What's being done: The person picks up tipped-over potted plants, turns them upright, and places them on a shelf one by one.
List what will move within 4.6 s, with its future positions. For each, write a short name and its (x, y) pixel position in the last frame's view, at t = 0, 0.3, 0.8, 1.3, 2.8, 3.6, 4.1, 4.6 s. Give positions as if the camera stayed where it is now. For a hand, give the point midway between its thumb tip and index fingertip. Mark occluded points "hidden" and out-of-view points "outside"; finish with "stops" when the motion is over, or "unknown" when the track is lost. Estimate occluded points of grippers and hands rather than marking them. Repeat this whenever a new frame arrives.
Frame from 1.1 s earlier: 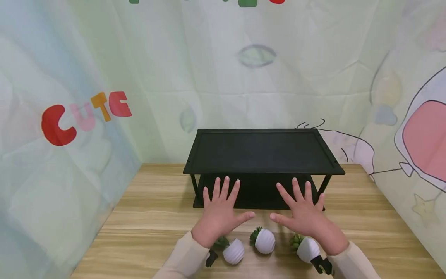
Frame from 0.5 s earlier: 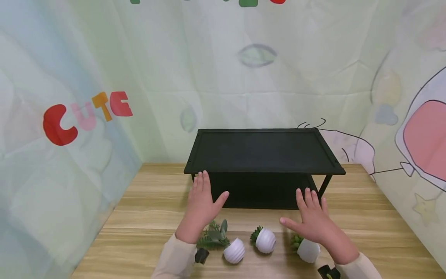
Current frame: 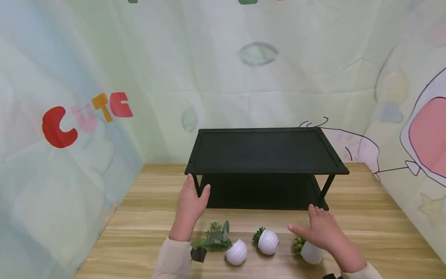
red-green succulent in white pot: (309, 250) (309, 250) (309, 250) (307, 248) (307, 247) (307, 242) (304, 236) (303, 238)
left hand: (191, 179) (185, 178) (183, 177) (184, 176) (189, 174) stops
right hand: (291, 214) (293, 221) (296, 234) (296, 245) (294, 248) (295, 241) (294, 234) (293, 236)

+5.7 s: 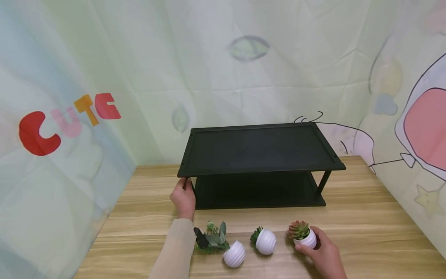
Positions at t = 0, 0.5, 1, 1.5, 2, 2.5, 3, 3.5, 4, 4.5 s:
red-green succulent in white pot: (303, 236) (305, 237) (307, 239) (309, 242) (309, 242) (309, 242) (313, 236) (320, 218) (320, 201) (321, 191)
right hand: (292, 234) (294, 237) (296, 240) (295, 242) (296, 242) (296, 242) (301, 235) (305, 217) (308, 202) (308, 191)

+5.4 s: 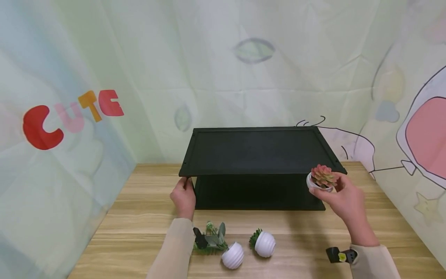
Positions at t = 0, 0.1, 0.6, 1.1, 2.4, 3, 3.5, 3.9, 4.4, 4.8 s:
red-green succulent in white pot: (321, 180) (321, 178) (321, 169) (321, 159) (315, 152) stops
right hand: (310, 182) (309, 180) (309, 172) (309, 163) (304, 155) (308, 152) (312, 151) (309, 155) (298, 169) (291, 183)

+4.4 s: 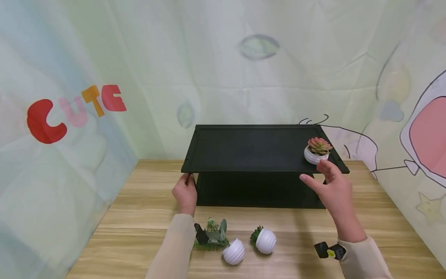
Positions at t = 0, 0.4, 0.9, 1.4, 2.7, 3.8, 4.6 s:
green succulent in white pot: (263, 239) (263, 239) (263, 239) (263, 239) (263, 240) (263, 239) (267, 228)
right hand: (301, 167) (294, 181) (280, 195) (269, 208) (255, 233) (253, 239) (257, 228)

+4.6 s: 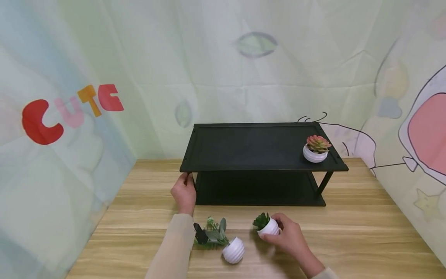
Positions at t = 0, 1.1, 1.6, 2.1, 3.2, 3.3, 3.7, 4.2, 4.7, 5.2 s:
green succulent in white pot: (266, 226) (267, 232) (270, 234) (272, 235) (273, 238) (272, 237) (273, 237) (273, 237) (272, 230) (272, 217)
right hand: (256, 227) (258, 233) (262, 237) (264, 239) (265, 241) (265, 241) (265, 241) (265, 241) (265, 235) (265, 222)

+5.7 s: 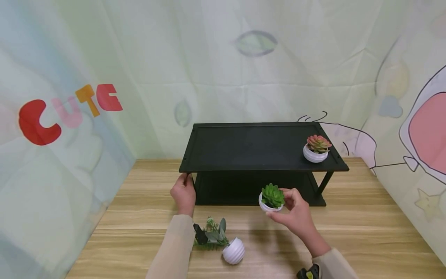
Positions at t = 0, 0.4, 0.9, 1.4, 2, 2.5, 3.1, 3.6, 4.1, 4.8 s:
green succulent in white pot: (272, 199) (272, 193) (272, 182) (271, 173) (272, 159) (269, 150) stops
right hand: (265, 205) (265, 198) (265, 187) (266, 179) (266, 164) (262, 155) (262, 154) (261, 155) (260, 155) (265, 149)

